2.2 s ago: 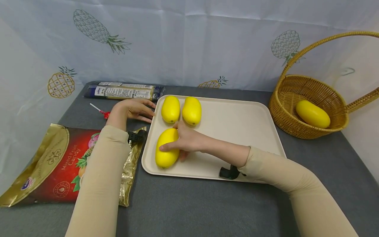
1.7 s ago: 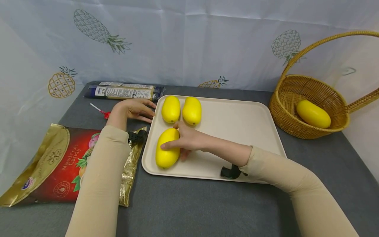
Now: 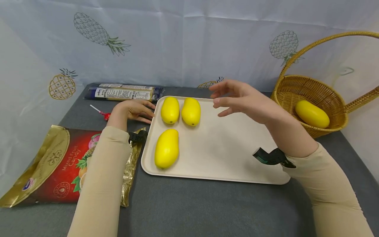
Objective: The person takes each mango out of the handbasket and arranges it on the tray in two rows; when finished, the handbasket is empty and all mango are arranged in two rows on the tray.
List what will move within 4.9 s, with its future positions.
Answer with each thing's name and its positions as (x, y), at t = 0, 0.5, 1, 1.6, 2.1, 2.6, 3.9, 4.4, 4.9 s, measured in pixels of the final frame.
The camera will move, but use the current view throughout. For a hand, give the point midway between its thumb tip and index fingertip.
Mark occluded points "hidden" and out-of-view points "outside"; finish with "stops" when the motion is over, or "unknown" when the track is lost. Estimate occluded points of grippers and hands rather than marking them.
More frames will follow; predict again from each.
yellow mango: (312, 115) (312, 115) (312, 115) (312, 115) (312, 115) (312, 115) hidden hidden (313, 98)
right hand: (212, 96) (250, 71) (291, 58) (315, 63) (317, 72) (312, 80) unknown

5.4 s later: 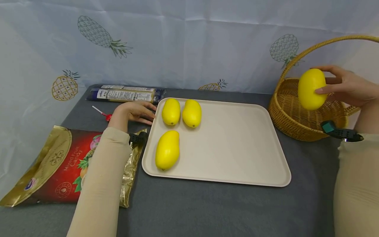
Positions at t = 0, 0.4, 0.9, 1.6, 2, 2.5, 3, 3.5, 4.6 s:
yellow mango: (312, 89) (296, 86) (263, 94) (231, 114) (222, 122) (212, 131) (204, 141) (198, 149) (194, 151)
right hand: (315, 77) (301, 76) (265, 84) (229, 105) (219, 114) (208, 124) (200, 133) (194, 140) (190, 142)

